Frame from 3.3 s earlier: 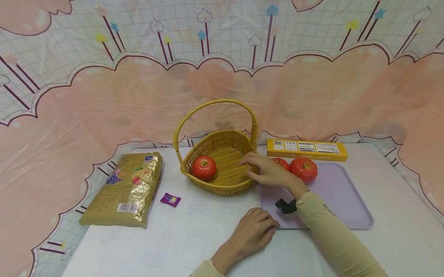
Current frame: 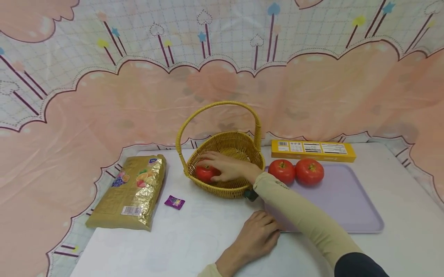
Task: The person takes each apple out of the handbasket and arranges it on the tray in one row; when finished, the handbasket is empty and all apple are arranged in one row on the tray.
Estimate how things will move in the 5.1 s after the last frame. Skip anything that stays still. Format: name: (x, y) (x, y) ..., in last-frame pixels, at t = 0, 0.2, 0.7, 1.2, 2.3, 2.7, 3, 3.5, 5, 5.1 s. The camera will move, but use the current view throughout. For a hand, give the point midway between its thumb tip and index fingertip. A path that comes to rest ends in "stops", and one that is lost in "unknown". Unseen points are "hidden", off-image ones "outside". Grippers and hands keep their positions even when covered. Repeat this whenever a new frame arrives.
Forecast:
red apple: (207, 172) (206, 172) (207, 173) (209, 171) (215, 169) (218, 167) (219, 167) (224, 166) (240, 172) (242, 172)
right hand: (198, 173) (197, 175) (197, 177) (199, 176) (204, 172) (207, 169) (208, 168) (214, 168) (231, 171) (232, 172)

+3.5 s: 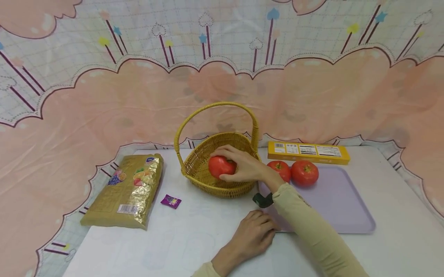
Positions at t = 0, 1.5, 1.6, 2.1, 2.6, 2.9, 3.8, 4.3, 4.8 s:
red apple: (222, 165) (238, 171) (240, 171) (248, 172) (253, 172) (257, 171) (267, 171) (274, 172) (281, 170)
right hand: (212, 167) (229, 170) (230, 171) (237, 173) (244, 173) (247, 171) (256, 171) (261, 171) (269, 167)

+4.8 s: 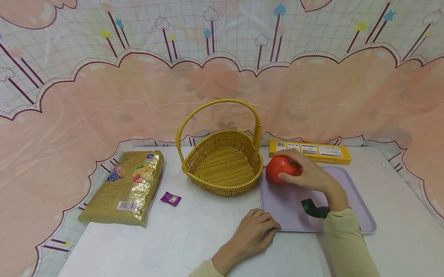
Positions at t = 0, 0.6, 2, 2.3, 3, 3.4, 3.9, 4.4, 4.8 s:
red apple: (283, 169) (292, 166) (310, 161) (314, 161) (324, 161) (328, 162) (332, 162) (332, 164) (331, 166)
right hand: (272, 166) (281, 162) (298, 157) (302, 157) (312, 156) (317, 155) (321, 154) (319, 156) (318, 159)

